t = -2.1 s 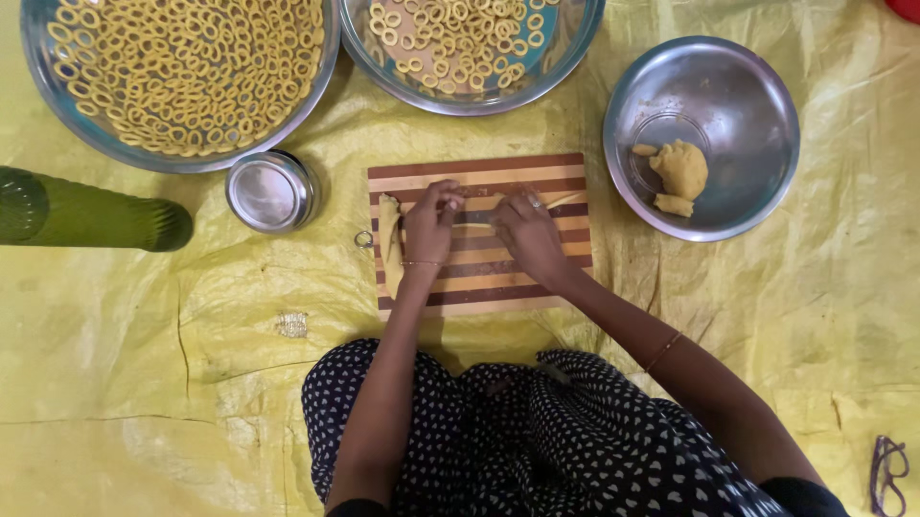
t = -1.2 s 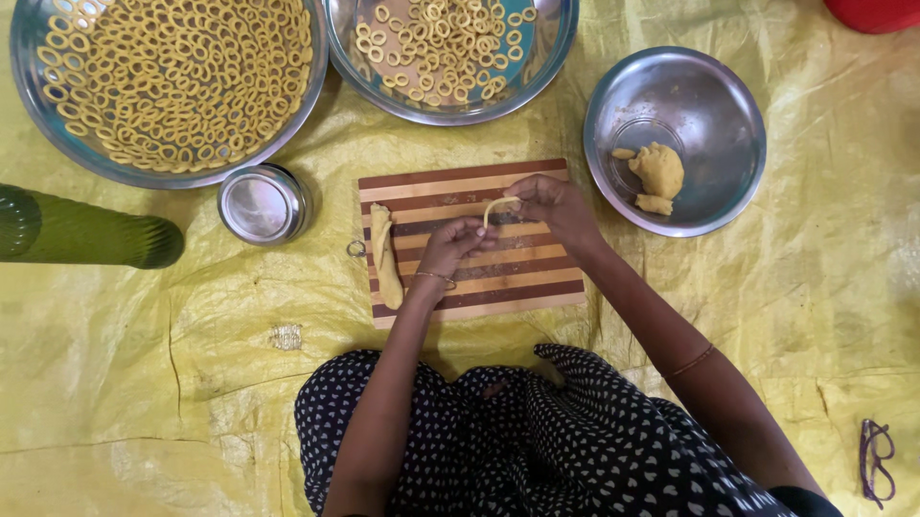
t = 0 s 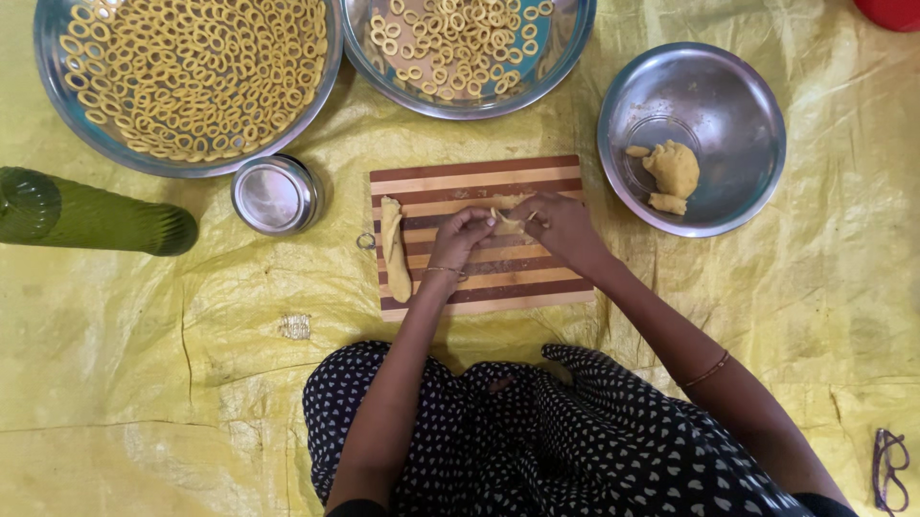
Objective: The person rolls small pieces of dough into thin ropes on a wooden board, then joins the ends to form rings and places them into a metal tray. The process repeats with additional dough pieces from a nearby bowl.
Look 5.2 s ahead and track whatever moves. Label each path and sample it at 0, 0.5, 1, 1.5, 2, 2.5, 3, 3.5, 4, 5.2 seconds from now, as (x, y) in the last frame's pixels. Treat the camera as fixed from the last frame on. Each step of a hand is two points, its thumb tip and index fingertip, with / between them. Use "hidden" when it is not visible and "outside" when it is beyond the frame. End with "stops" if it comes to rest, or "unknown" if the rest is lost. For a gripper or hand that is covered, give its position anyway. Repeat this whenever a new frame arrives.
thin dough rope: (512, 221) (511, 224) (514, 222) (500, 242) (499, 253) stops
small dough ring: hidden (500, 215) (505, 216) (474, 202) (470, 201) (474, 202) (473, 203) (471, 203) (472, 204) (499, 223)
left hand: (493, 221)/(496, 218) (495, 228)/(496, 217) (500, 227)/(501, 215) (470, 207)/(475, 202) (470, 201)/(471, 201) (466, 194)/(474, 203) (469, 201)/(474, 201) (470, 205)/(473, 200) (471, 202)/(474, 203) (503, 229)/(500, 224)
right hand: (524, 225)/(515, 214) (516, 226)/(517, 212) (519, 223)/(517, 210) (502, 257)/(476, 249) (547, 232)/(543, 212) (542, 237)/(545, 214) (541, 239)/(545, 216) (543, 240)/(544, 217) (542, 242)/(546, 218) (545, 221)/(554, 208)

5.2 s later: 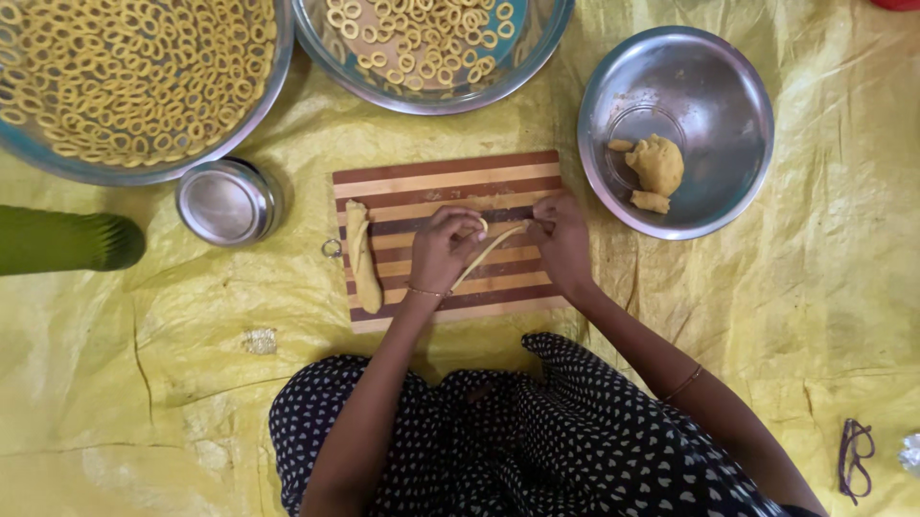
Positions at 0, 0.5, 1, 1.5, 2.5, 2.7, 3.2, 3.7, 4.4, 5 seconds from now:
thin dough rope: (486, 253) (486, 253) (486, 253) (486, 253) (486, 253) (486, 253) (474, 263) (489, 245) (482, 243) (475, 223)
small dough ring: (480, 227) (470, 220) (460, 214) (457, 213) hidden hidden hidden hidden hidden hidden
left hand: (484, 233)/(481, 229) (498, 244)/(480, 237) (403, 181)/(406, 183) (406, 181)/(410, 182) (403, 187)/(408, 187) (403, 187)/(407, 185) (424, 192)/(426, 190) (477, 223)/(510, 249) (422, 229)/(431, 239) (473, 175)/(430, 136)
right hand: (529, 225)/(538, 211) (488, 244)/(478, 234) (468, 216)/(461, 206) (464, 215)/(466, 204) (433, 107)/(440, 87) (444, 123)/(444, 105) (510, 243)/(504, 229) (516, 236)/(509, 222) (539, 229)/(529, 213) (507, 159)/(501, 153)

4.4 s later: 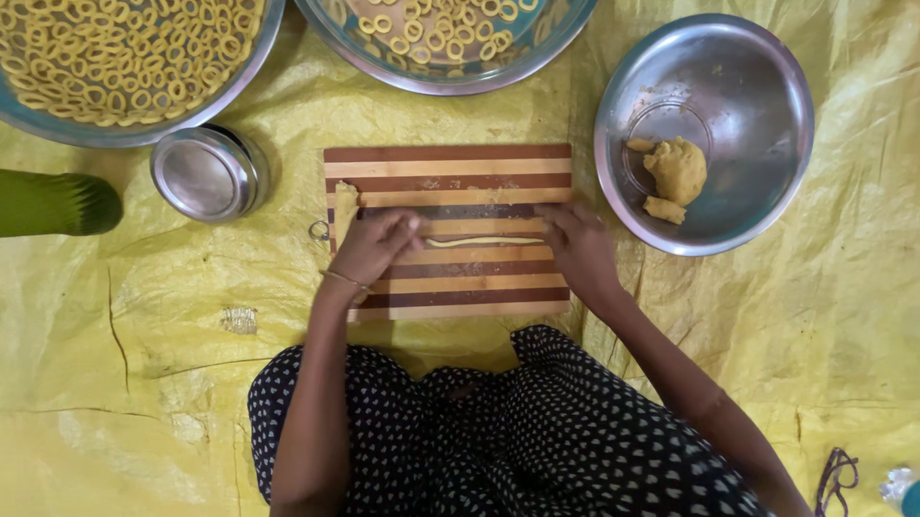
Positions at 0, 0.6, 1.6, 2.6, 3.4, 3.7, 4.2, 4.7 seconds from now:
thin dough rope: (483, 241) (478, 216) (482, 215) (466, 242) (459, 215) (463, 257) (463, 259) (463, 233)
left hand: (418, 221)/(428, 228) (479, 161)/(434, 112) (487, 157)/(435, 112) (523, 218)/(485, 169) (511, 157)/(463, 111) (524, 244)/(479, 199) (548, 276)/(511, 230) (554, 234)/(510, 178)
right hand: (547, 231)/(538, 211) (519, 148)/(513, 140) (517, 145)/(514, 138) (520, 142)/(515, 137) stops

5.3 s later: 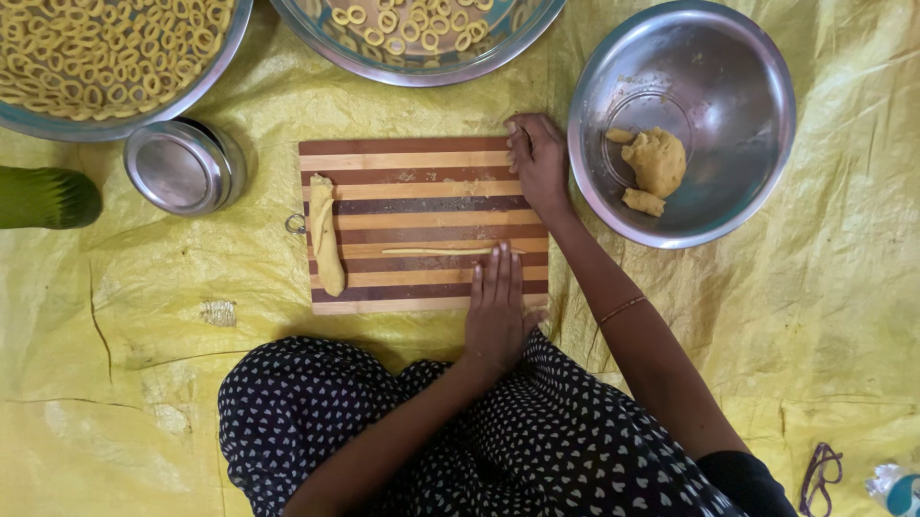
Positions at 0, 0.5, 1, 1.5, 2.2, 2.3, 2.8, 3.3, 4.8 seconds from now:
thin dough rope: (454, 251) (453, 238) (453, 241) (454, 239) (451, 220) (453, 232) (453, 227) (455, 258) (453, 264)
left hand: (551, 310)/(513, 253) (547, 279)/(512, 225) (503, 259)/(464, 212) (506, 256)/(468, 205) (533, 233)/(497, 180) (534, 264)/(500, 208) (536, 229)/(497, 177) (536, 305)/(507, 246) (404, 183)/(419, 182)
right hand: (512, 128)/(507, 127) (512, 128)/(507, 127) (515, 128)/(508, 126) (515, 128)/(509, 127) (513, 127)/(509, 126) (513, 127)/(509, 126) (515, 127)/(510, 126) (514, 127)/(508, 127) (457, 271)/(452, 260)

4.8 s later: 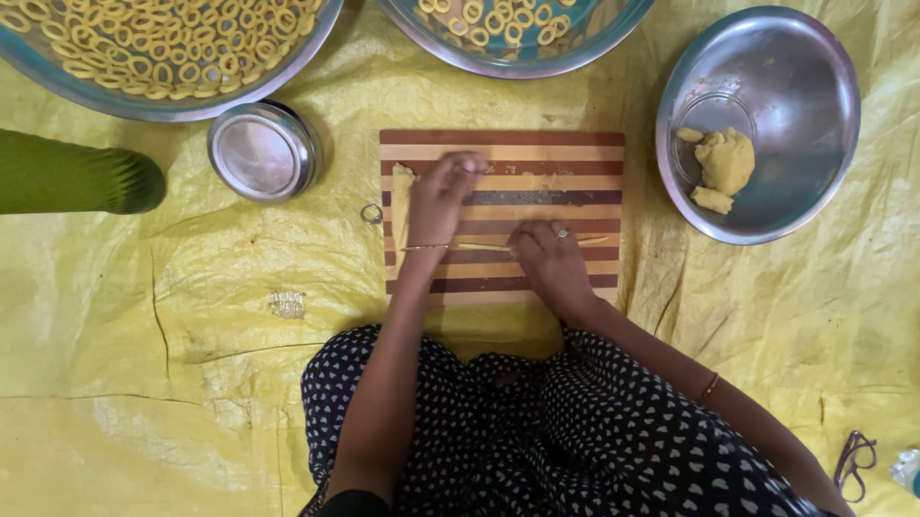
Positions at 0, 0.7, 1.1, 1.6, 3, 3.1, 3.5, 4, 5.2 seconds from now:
thin dough rope: (515, 248) (537, 209) (547, 202) (529, 223) (508, 249) (511, 249) (496, 253) stops
small dough ring: hidden hidden hidden (525, 197) (502, 166) stops
left hand: (474, 166)/(483, 165) (516, 217)/(523, 224) (518, 228)/(523, 226) (523, 207)/(527, 195) (489, 167)/(496, 172) (495, 174)/(496, 171) stops
right hand: (518, 256)/(514, 245) (568, 201)/(553, 195) (568, 213)/(561, 195) (539, 224)/(546, 187) (508, 250)/(494, 235) (499, 270)/(487, 246) (501, 281)/(489, 253) stops

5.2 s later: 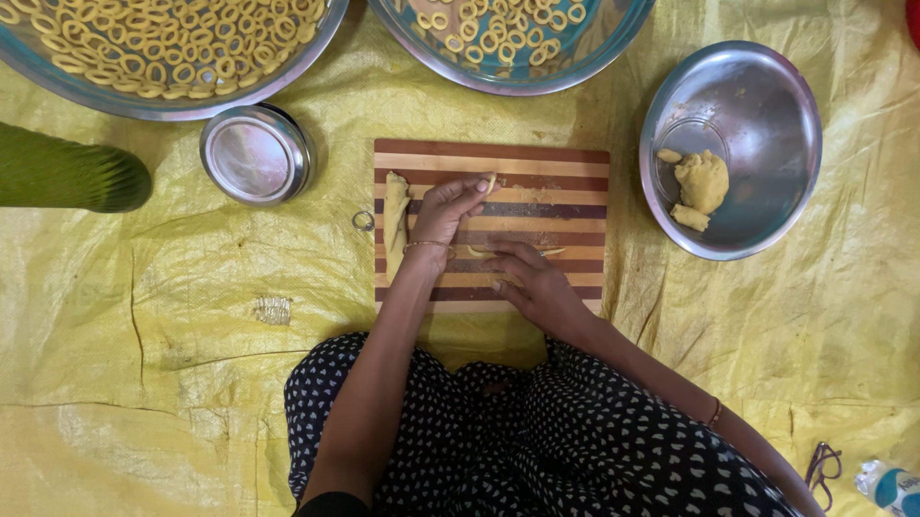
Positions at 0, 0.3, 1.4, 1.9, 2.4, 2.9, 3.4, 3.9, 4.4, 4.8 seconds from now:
thin dough rope: (512, 254) (512, 254) (512, 254) (512, 254) (512, 254) (512, 254) (512, 254) (512, 254) (518, 242) (539, 235)
small dough ring: (490, 182) (513, 207) (520, 253) (519, 252) (520, 250) (510, 306) hidden hidden hidden hidden
left hand: (488, 185)/(493, 184) (513, 213)/(515, 214) (515, 217)/(510, 217) (504, 206)/(505, 203) (503, 204)/(504, 200) (484, 190)/(490, 185) (415, 159)/(421, 146) (430, 163)/(437, 157) (487, 210)/(491, 208) (500, 244)/(504, 246)
right hand: (497, 292)/(485, 266) (508, 275)/(496, 253) (519, 265)/(508, 232) (526, 262)/(512, 229) (530, 264)/(514, 227) (502, 297)/(491, 294) (539, 25)/outside (546, 266)/(545, 251) (543, 256)/(545, 241) (553, 246)/(546, 234)

